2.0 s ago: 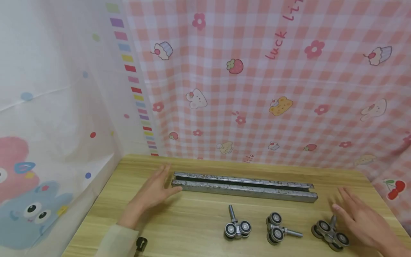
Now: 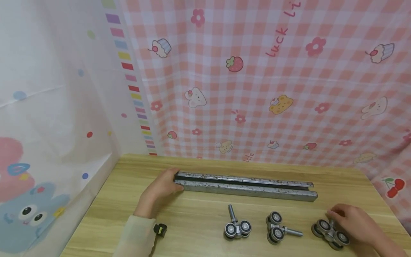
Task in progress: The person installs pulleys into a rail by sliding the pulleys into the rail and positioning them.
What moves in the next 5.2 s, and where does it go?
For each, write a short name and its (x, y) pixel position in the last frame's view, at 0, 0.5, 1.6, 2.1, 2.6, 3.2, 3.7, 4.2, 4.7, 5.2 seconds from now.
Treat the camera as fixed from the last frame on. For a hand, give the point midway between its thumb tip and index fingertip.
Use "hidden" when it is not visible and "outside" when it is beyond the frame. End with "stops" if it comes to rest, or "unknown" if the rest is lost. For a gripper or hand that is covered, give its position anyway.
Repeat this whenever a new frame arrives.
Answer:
four-wheel metal pulley with bolt: (330, 233) (330, 233) (331, 235) (330, 237) (329, 240) (326, 234) (325, 229) (326, 229) (330, 226) (336, 221)
right hand: (320, 209) (321, 209) (328, 210) (329, 210) (330, 214) (326, 214) (326, 213) (329, 216) (333, 212) (339, 206)

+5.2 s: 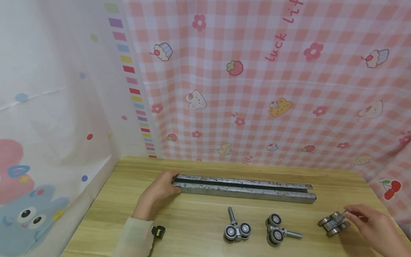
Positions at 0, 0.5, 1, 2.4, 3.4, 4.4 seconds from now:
four-wheel metal pulley with bolt: (335, 223) (339, 216) (344, 210) (334, 200) (324, 197) (318, 194)
right hand: (338, 207) (342, 200) (348, 193) (336, 184) (323, 181) (315, 180)

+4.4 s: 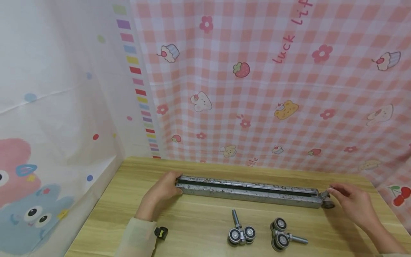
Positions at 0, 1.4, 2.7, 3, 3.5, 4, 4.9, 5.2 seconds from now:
four-wheel metal pulley with bolt: (324, 198) (311, 193) (296, 192) (292, 192) (286, 191) (280, 190) (272, 189) (269, 189)
right hand: (321, 184) (307, 183) (295, 182) (290, 182) (284, 182) (278, 181) (270, 182) (267, 182)

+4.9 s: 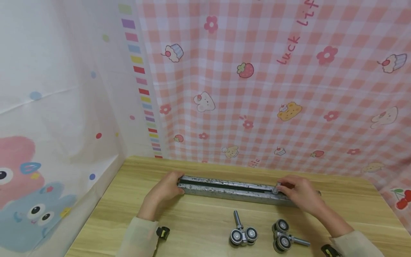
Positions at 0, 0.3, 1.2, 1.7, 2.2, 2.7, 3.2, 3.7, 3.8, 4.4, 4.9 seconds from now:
four-wheel metal pulley with bolt: (274, 191) (271, 190) (265, 190) (259, 189) (252, 189) (249, 188) (245, 188) (240, 187) (238, 187) (232, 186) (228, 186)
right hand: (272, 183) (269, 183) (263, 182) (257, 182) (250, 182) (246, 181) (242, 181) (237, 180) (235, 180) (229, 179) (225, 179)

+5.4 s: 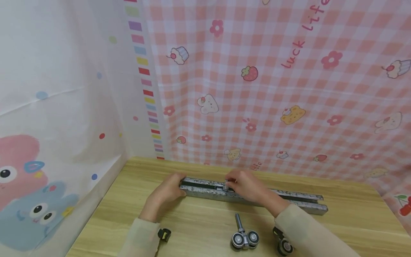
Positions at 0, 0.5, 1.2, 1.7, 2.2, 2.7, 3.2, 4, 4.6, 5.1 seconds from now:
four-wheel metal pulley with bolt: (225, 188) (221, 187) (215, 186) (212, 186) stops
right hand: (223, 180) (218, 180) (213, 179) (209, 178) (208, 177) (206, 177) (217, 175) (245, 179) (267, 194) (286, 208)

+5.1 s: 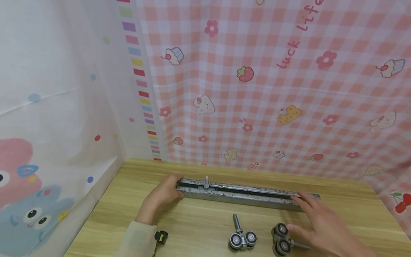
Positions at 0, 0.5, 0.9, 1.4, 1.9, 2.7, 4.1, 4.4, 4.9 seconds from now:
right hand: (283, 207) (287, 222) (287, 232) (287, 239) (291, 243) (294, 240) (279, 228) (275, 227) (272, 226)

